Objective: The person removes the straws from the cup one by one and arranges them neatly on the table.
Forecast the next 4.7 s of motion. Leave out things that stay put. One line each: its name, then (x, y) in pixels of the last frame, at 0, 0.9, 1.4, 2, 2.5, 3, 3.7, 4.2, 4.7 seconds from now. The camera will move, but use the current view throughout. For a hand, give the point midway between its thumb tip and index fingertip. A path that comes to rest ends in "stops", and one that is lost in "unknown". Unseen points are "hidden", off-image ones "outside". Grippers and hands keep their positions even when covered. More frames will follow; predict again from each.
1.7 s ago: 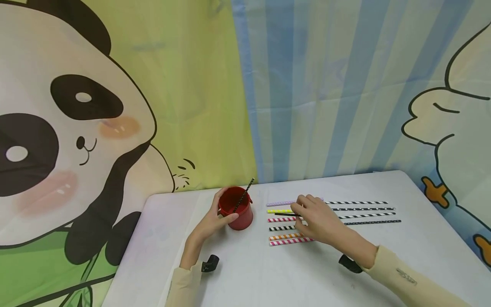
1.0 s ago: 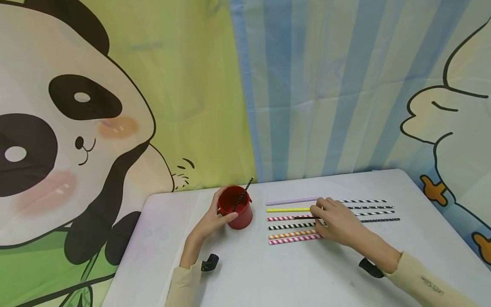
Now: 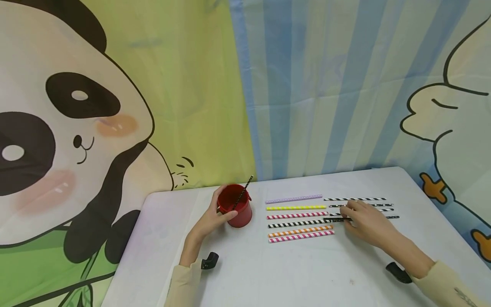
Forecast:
plain black straw: (356, 218) (367, 223) stops
right hand: (344, 220) (357, 226) (355, 225) (346, 220) (338, 217) (332, 216) (314, 216) (299, 216) (281, 215)

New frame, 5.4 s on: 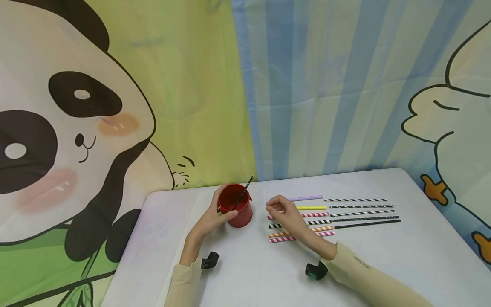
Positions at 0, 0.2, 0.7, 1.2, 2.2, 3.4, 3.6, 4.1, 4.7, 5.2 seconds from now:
black speckled straw: (242, 194) (242, 194) (242, 194) (242, 194) (242, 194) (241, 191) (243, 188) (251, 183) (272, 187) (286, 193)
right hand: (265, 208) (260, 204) (251, 194) (246, 191) (244, 189) (240, 186) (242, 185) (254, 181) (273, 186) (282, 195)

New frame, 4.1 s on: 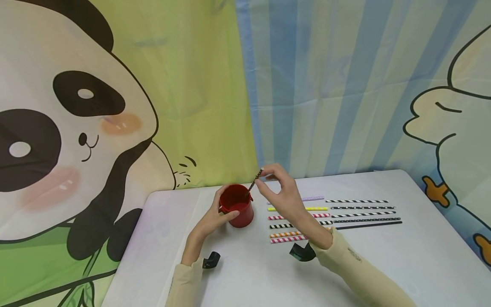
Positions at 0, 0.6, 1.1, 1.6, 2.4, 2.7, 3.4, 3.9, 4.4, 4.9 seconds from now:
black speckled straw: (253, 183) (273, 188) (287, 194) (313, 206) (330, 217) (338, 223) (364, 224) (369, 229) stops
right hand: (256, 181) (275, 186) (283, 195) (298, 204) (313, 221) (319, 226) (344, 227) (353, 231) stops

